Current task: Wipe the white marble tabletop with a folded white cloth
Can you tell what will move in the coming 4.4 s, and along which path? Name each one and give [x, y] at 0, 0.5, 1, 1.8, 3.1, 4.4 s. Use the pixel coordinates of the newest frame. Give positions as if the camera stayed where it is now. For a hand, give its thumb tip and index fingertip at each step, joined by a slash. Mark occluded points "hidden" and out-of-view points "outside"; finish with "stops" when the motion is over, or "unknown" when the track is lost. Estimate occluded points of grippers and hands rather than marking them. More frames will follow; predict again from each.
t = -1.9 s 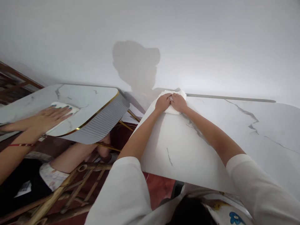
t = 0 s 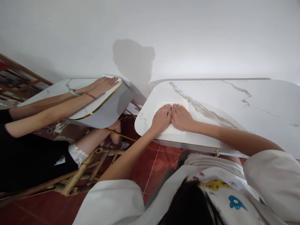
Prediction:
folded white cloth: [172, 117] [177, 91] [178, 84] [170, 106] [187, 91] [181, 109]
left hand: [168, 112]/[173, 106] [173, 87]/[177, 84] [175, 79]/[178, 77] [166, 102]/[170, 96] [184, 87]/[187, 85] [180, 104]/[182, 98]
right hand: [170, 117]/[171, 107] [176, 89]/[179, 83] [178, 81]/[180, 79] [169, 104]/[173, 95] [186, 90]/[187, 84] [182, 107]/[185, 98]

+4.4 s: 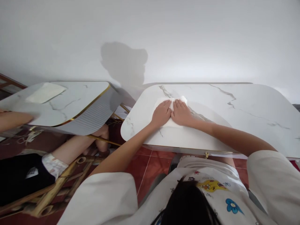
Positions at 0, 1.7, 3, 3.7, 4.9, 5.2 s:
folded white cloth: [171, 112] [185, 88] [185, 128] [194, 107] [190, 92] [188, 104]
right hand: [171, 111]/[174, 102] [185, 86]/[186, 84] [187, 127]/[188, 115] [196, 105]/[194, 98] [192, 90]/[192, 85] [191, 102]/[191, 95]

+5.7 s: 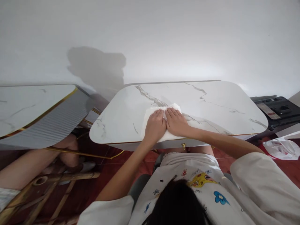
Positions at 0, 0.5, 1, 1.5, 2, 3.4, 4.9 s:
folded white cloth: [165, 123] [175, 109] [173, 89] [171, 87] [172, 98] [184, 100] [181, 102]
left hand: [163, 118]/[165, 111] [174, 105]/[176, 102] [171, 85]/[174, 85] [170, 81]/[173, 83] [171, 94]/[174, 94] [182, 96]/[183, 94] [180, 99]/[180, 94]
right hand: [167, 120]/[166, 110] [177, 106]/[175, 99] [174, 86]/[173, 82] [173, 82]/[173, 83] [174, 95]/[174, 90] [185, 97]/[183, 91] [182, 100]/[181, 94]

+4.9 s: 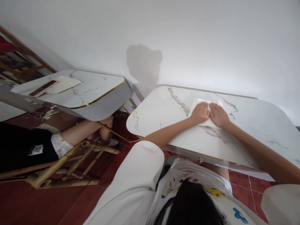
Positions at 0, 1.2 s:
folded white cloth: [208, 113] [220, 110]
left hand: [208, 110]/[208, 105] [220, 107]/[221, 103]
right hand: [210, 111]/[209, 105] [223, 108]/[221, 101]

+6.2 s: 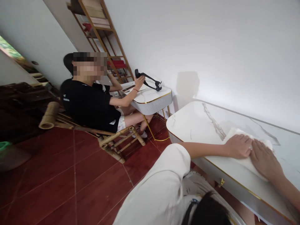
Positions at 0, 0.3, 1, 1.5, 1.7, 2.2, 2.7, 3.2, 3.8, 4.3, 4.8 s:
folded white cloth: [248, 152] [245, 168] [263, 175] [264, 145] [259, 134] [257, 126] [254, 130] [244, 146] [266, 181] [262, 142] [257, 127]
left hand: [251, 148]/[251, 141] [248, 164]/[247, 152] [267, 172]/[268, 158] [267, 142]/[270, 137] [265, 133]/[268, 131] [262, 124]/[264, 124] [259, 128]/[262, 125] [248, 144]/[250, 137] [270, 180]/[269, 162] [266, 139]/[266, 134] [261, 124]/[261, 121]
right hand: [251, 151]/[250, 142] [249, 169]/[247, 153] [268, 172]/[265, 158] [268, 143]/[265, 134] [266, 134]/[264, 128] [264, 125]/[261, 123] [261, 128]/[260, 124] [251, 145]/[250, 137] [272, 179]/[267, 161] [266, 139]/[261, 132] [263, 124]/[258, 120]

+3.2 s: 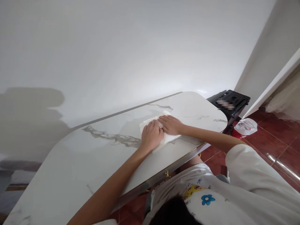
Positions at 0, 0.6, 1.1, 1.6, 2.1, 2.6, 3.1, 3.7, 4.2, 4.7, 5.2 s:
folded white cloth: [160, 130] [183, 141] [168, 115] [159, 106] [167, 103] [176, 121] [191, 135] [181, 111] [171, 100] [176, 104] [188, 127]
left hand: [160, 127]/[159, 120] [183, 138]/[177, 127] [167, 112]/[166, 108] [158, 102]/[158, 99] [168, 100]/[165, 96] [177, 118]/[172, 112] [194, 133]/[186, 122] [182, 107]/[178, 105] [170, 97]/[169, 97] [176, 101]/[174, 99] [191, 123]/[185, 117]
right hand: [162, 126]/[159, 119] [183, 137]/[175, 128] [168, 111]/[163, 108] [160, 101]/[156, 100] [168, 100]/[165, 97] [177, 117]/[172, 112] [193, 131]/[185, 124] [181, 106]/[176, 103] [172, 95]/[169, 94] [178, 100]/[174, 97] [191, 120]/[185, 115]

